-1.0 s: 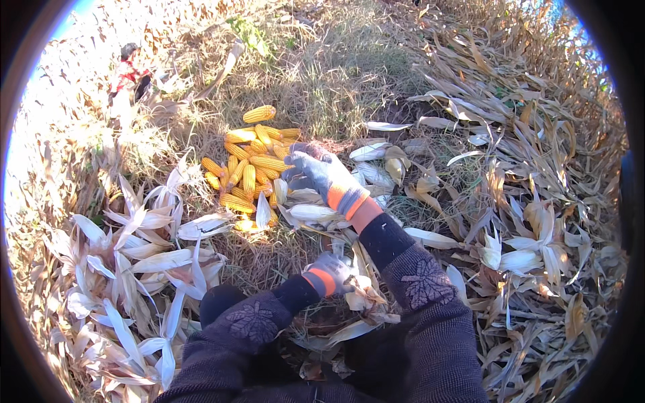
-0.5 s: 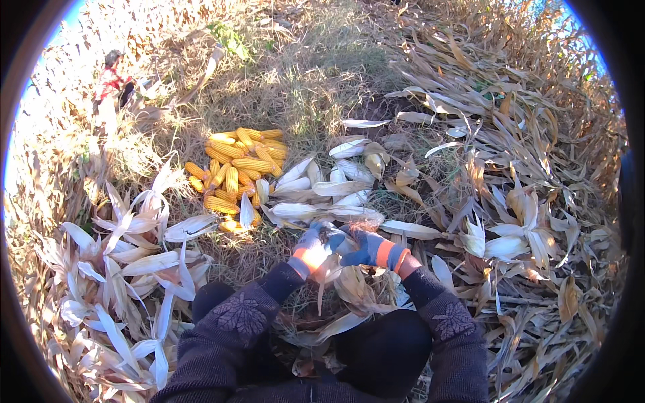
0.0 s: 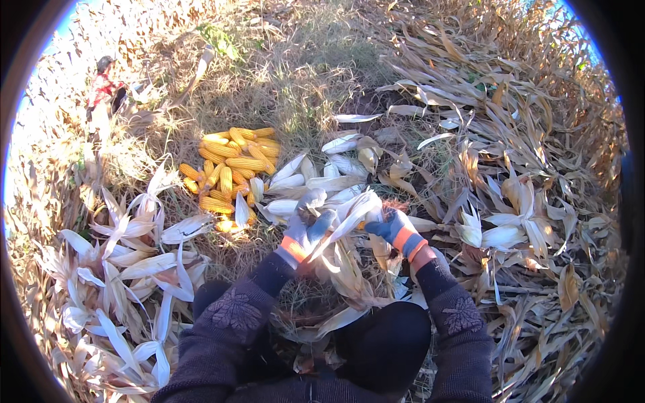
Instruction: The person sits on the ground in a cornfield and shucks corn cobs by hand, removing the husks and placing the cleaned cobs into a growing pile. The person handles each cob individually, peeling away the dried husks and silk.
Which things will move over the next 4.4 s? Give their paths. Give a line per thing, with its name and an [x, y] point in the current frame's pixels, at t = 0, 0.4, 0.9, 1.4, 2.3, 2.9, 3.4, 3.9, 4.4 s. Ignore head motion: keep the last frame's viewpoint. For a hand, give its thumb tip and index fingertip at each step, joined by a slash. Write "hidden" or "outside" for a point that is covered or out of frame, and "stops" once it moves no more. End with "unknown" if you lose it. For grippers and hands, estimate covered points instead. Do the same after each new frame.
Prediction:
corn ear with tan husk: hidden [420, 258] [420, 258] [414, 251] [393, 239] [377, 236] [366, 242] stops
loose pale corn husk: [351, 216] [532, 149] [493, 185] stops
left hand: [326, 214]/[321, 198] [317, 205]/[314, 191] [323, 222]/[320, 212] [335, 230]/[337, 228] [374, 237]/[376, 225] [356, 228]/[358, 217] stops
right hand: [365, 224]/[369, 210] [546, 194]/[542, 196] [388, 246]/[388, 245] [414, 264]/[423, 255] [386, 261]/[391, 242] [362, 240]/[365, 224] [360, 231]/[359, 218] [366, 227]/[366, 221] [370, 221]/[367, 221]

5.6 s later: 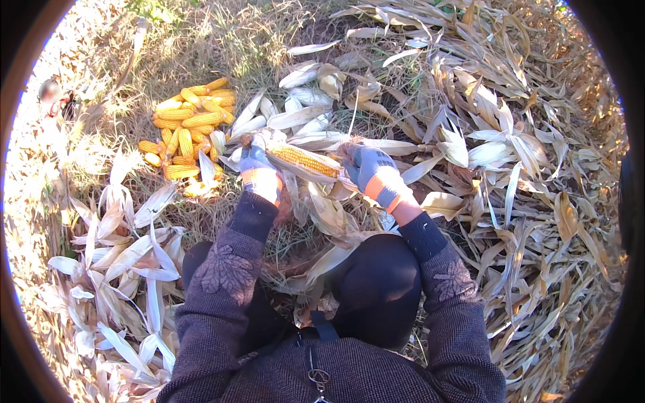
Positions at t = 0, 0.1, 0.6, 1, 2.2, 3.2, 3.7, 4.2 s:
corn ear with tan husk: [304, 161] [306, 162] [312, 164] [321, 156] [357, 150] [351, 162] [357, 172] [357, 154]
left hand: [259, 135]/[263, 132] [260, 135]/[264, 132] [279, 134]/[288, 133] [290, 137]/[305, 133] [334, 181]/[321, 163] [348, 200]/[339, 183] [348, 207]/[338, 194] [336, 201]/[328, 193]
right hand: [344, 161]/[344, 155] [338, 166]/[339, 158] [313, 180]/[328, 154] [319, 173]/[328, 142] [371, 137]/[372, 132] [359, 141]/[357, 138] [369, 145]/[364, 146] [369, 136]/[363, 137]

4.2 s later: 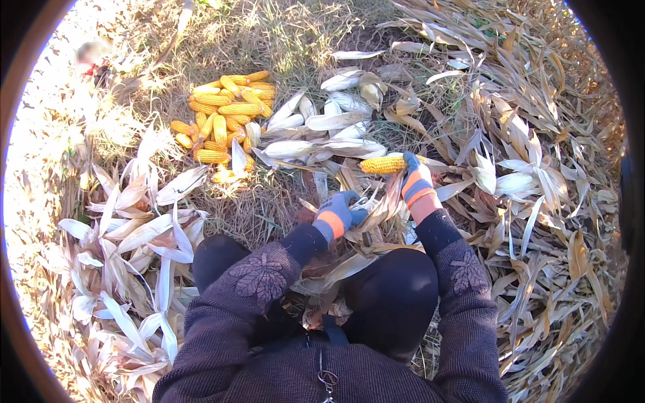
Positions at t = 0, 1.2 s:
corn ear with tan husk: [385, 164] [423, 175]
left hand: [360, 208]/[352, 199] [344, 155]/[332, 133]
right hand: [399, 147]/[392, 148] [464, 184]/[466, 175]

